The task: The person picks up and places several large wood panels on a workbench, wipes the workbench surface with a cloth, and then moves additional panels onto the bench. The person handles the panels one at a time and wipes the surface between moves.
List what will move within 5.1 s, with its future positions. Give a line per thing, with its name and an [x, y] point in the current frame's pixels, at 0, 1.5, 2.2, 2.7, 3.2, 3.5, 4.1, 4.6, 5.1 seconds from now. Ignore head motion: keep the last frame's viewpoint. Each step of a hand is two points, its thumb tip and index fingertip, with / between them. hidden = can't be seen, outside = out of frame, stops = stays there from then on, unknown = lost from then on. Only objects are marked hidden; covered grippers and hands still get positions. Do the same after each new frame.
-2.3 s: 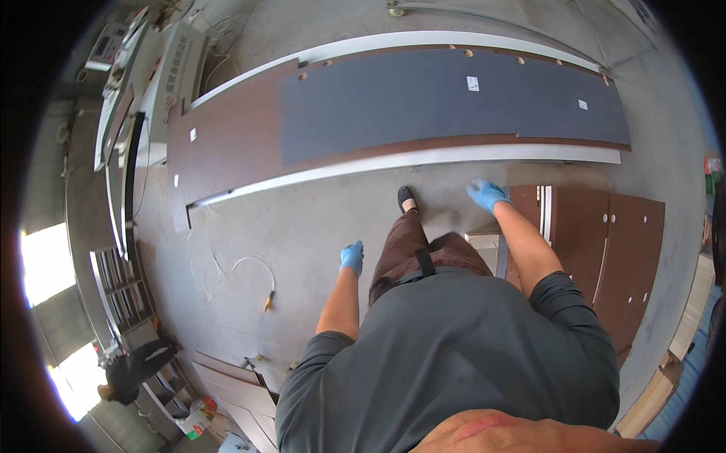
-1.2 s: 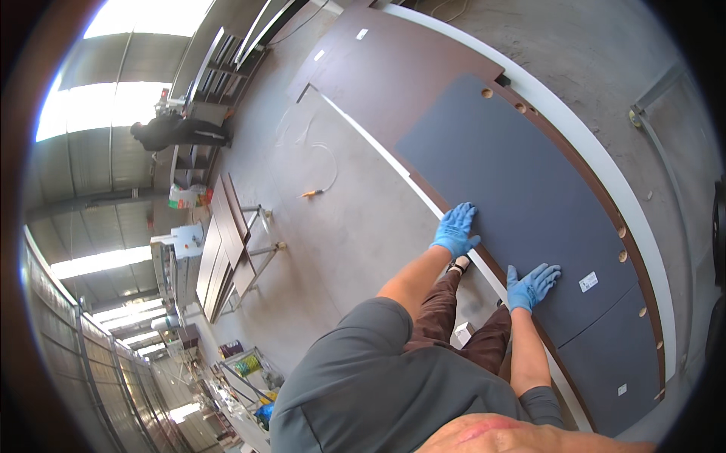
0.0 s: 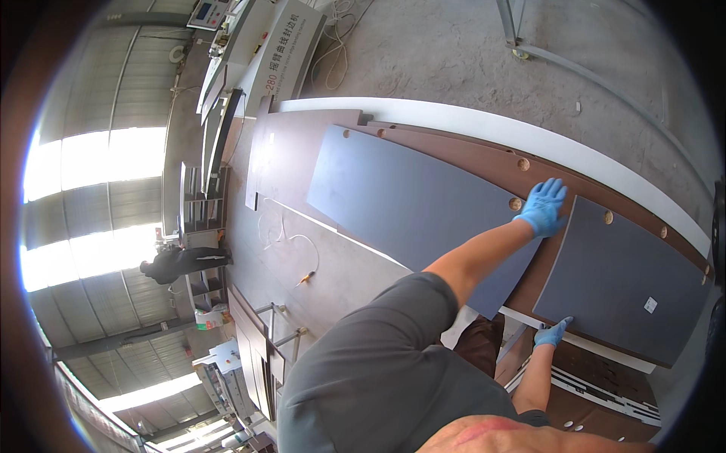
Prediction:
dark gray door panel with hinge holes: [414, 210] [414, 210] [414, 210] [414, 210] [414, 210] [414, 210] [414, 210] [445, 169] [422, 196]
dark gray door panel with hinge holes: [624, 283] [631, 296] [632, 276] [563, 264] [428, 242] [391, 228] [396, 218] [413, 221] [391, 243]
left hand: [563, 218]/[562, 186] [561, 264]/[548, 268] [572, 237]/[558, 246] [453, 214]/[447, 238] [330, 206]/[331, 221] [309, 190]/[311, 203] [297, 183]/[297, 192] [339, 229]/[361, 238] [332, 236]/[353, 237]
right hand: [573, 316]/[561, 316] [573, 335]/[556, 323] [647, 337]/[639, 323] [590, 336]/[578, 318] [437, 296]/[436, 293] [383, 273]/[383, 270] [425, 275]/[425, 280] [521, 296]/[516, 313] [474, 330]/[466, 329]

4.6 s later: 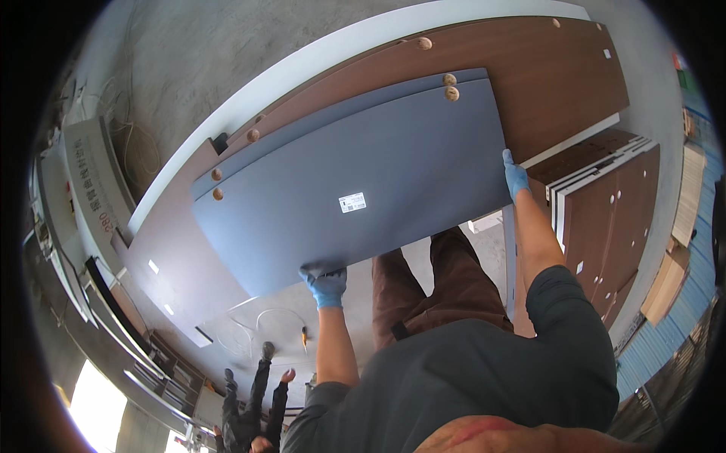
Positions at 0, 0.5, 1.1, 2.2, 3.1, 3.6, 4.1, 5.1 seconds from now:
dark gray door panel with hinge holes: [335, 112] [334, 158] [337, 154] hidden hidden hidden hidden hidden
dark gray door panel with hinge holes: [349, 187] [350, 227] [350, 224] [350, 240] [395, 230] [422, 306] [384, 399] [374, 371]
left hand: [296, 268]/[320, 255] [296, 282]/[312, 261] [298, 278]/[310, 261] [285, 284]/[295, 265] [286, 263]/[310, 245] [306, 269]/[343, 254] [325, 347]/[362, 326] [465, 285]/[432, 303]
right hand: [503, 150]/[507, 167] [493, 212]/[481, 221] [498, 177]/[494, 178] [500, 198]/[511, 188] [476, 231]/[487, 230] [508, 388]/[500, 378] outside outside/[319, 442]

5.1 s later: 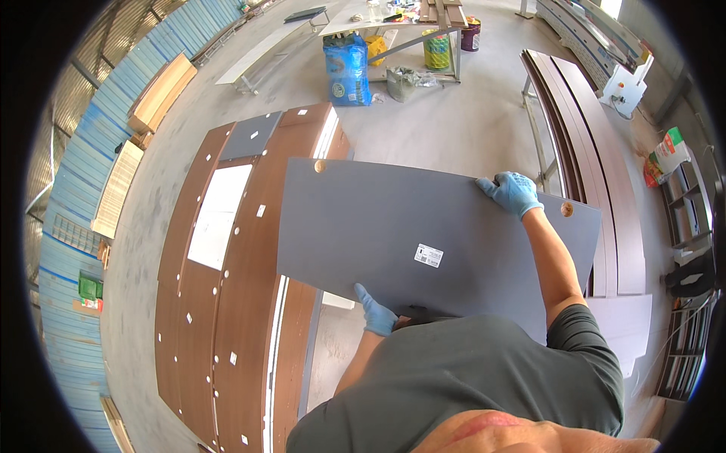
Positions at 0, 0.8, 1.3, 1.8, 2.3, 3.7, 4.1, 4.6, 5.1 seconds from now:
dark gray door panel with hinge holes: [431, 243] [415, 115] [377, 82] [343, 62] [311, 67] [244, 77] [239, 76] [243, 76] [244, 83]
left hand: [355, 284]/[381, 269] [357, 134]/[379, 130] [343, 99]/[346, 104] [314, 79]/[322, 80] [291, 83]/[296, 90] [227, 90]/[234, 89] stops
right hand: [480, 180]/[500, 190] [441, 67]/[458, 76] [380, 37]/[395, 41] [339, 23]/[351, 26] [301, 32]/[309, 33] [236, 56]/[243, 55] [237, 55]/[244, 55] [244, 56]/[250, 56] [250, 62]/[254, 64]

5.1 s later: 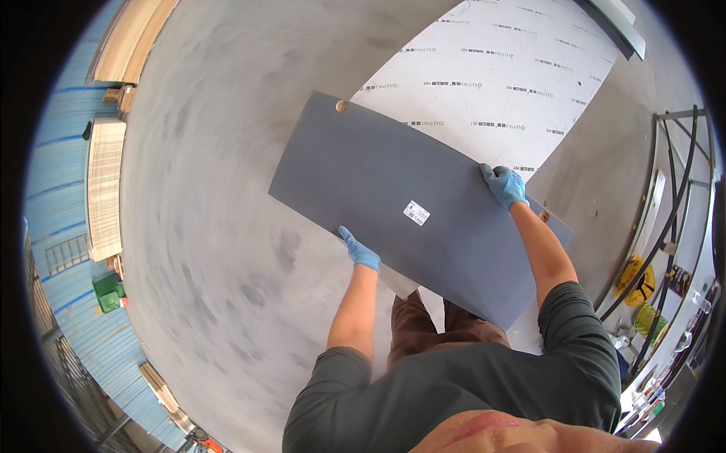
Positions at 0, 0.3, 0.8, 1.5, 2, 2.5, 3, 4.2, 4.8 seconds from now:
dark gray door panel with hinge holes: [417, 211] [413, 207] [413, 198] [443, 183] [443, 183] [443, 183] hidden hidden hidden
beige cloth rag: [651, 373] [651, 373] [651, 373] [651, 373] [651, 373] [651, 373] [651, 373] [674, 325] [587, 426]
left hand: [340, 226]/[359, 216] [339, 215]/[358, 209] [347, 208]/[359, 228] [393, 270]/[396, 271] [482, 298]/[476, 299] [541, 330]/[536, 322] [616, 335]/[614, 330] [689, 305]/[689, 301] [684, 310]/[683, 307]
right hand: [484, 165]/[494, 180] [474, 160]/[485, 176] [463, 149]/[471, 157] [463, 378]/[462, 375] [463, 413]/[454, 410] [490, 413]/[484, 410] [577, 420]/[575, 418] [677, 324]/[680, 329] [602, 425]/[599, 430]

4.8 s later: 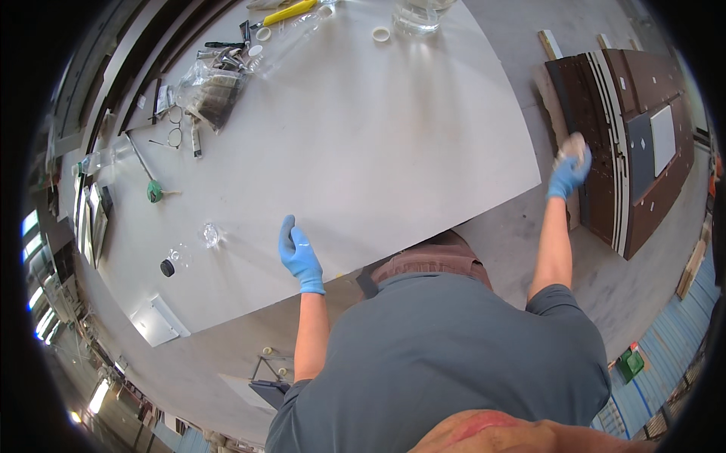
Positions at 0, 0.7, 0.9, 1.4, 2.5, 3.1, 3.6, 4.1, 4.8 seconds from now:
beige cloth rag: [573, 151] [355, 87] [242, 137] hidden [533, 165] [227, 318] [312, 156] [214, 221] [156, 272]
clear plastic bottle with black cap: [191, 250] [191, 251] [176, 260] [175, 349] [188, 267] [180, 362] [178, 359] [156, 348] [164, 351]
left hand: [294, 229]/[287, 218] [207, 236]/[185, 256] [199, 240]/[176, 244] [183, 343]/[179, 333] [195, 264]/[186, 238] [190, 360]/[183, 341] [180, 350]/[177, 346] [162, 341]/[159, 336] [167, 344]/[163, 345]
right hand: [572, 151]/[580, 143] [355, 107]/[357, 83] [252, 153]/[240, 134] [262, 345]/[254, 344] [516, 170]/[525, 155] [239, 327]/[223, 327] [303, 167]/[309, 150] [232, 341]/[231, 341] [169, 275]/[165, 274]

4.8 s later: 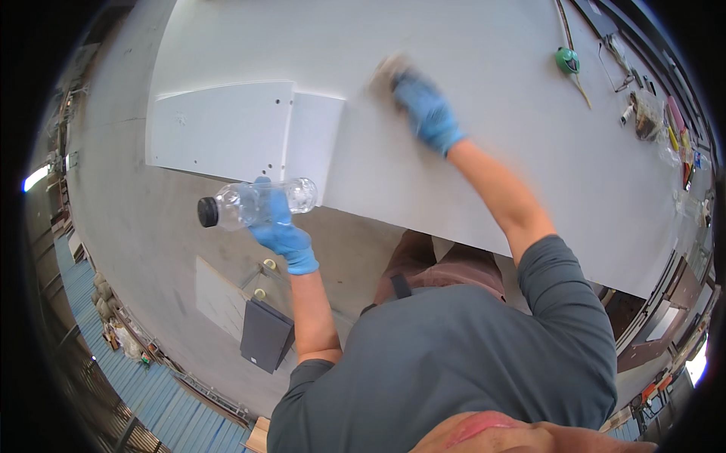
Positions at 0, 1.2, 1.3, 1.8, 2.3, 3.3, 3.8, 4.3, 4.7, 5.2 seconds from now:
beige cloth rag: [392, 75] [301, 61] [319, 69] [331, 240] [519, 122] [504, 135] [504, 135] [504, 135] [514, 112] [443, 48]
clear plastic bottle with black cap: [258, 203] [250, 159] [248, 164] [273, 86] [388, 32] [388, 42] [388, 42] [388, 42] [388, 42] outside
small white panel with drilled holes: [221, 130] [221, 130] [221, 130] [221, 130] [221, 130] [221, 116] [219, 35] [226, 19] [218, 15] [218, 15]
small white panel with drilled holes: [314, 142] [314, 142] [314, 142] [314, 142] [314, 142] [305, 113] [295, 12] outside [296, 3] [296, 3]
left hand: [272, 193]/[245, 186] [270, 149]/[242, 145] [269, 152]/[237, 149] [313, 84]/[277, 70] [420, 45]/[382, 20] [216, 140]/[205, 151] [213, 55]/[200, 72] [211, 37]/[201, 52] [371, 75]/[350, 23] [413, 16]/outside
right hand: [409, 102]/[400, 93] [328, 73]/[307, 69] [352, 83]/[328, 77] [359, 250]/[342, 246] [495, 143]/[498, 125] [310, 169]/[320, 133] [299, 38]/[310, 13] [290, 42]/[303, 19] [486, 127]/[508, 117] [431, 63]/[433, 56]

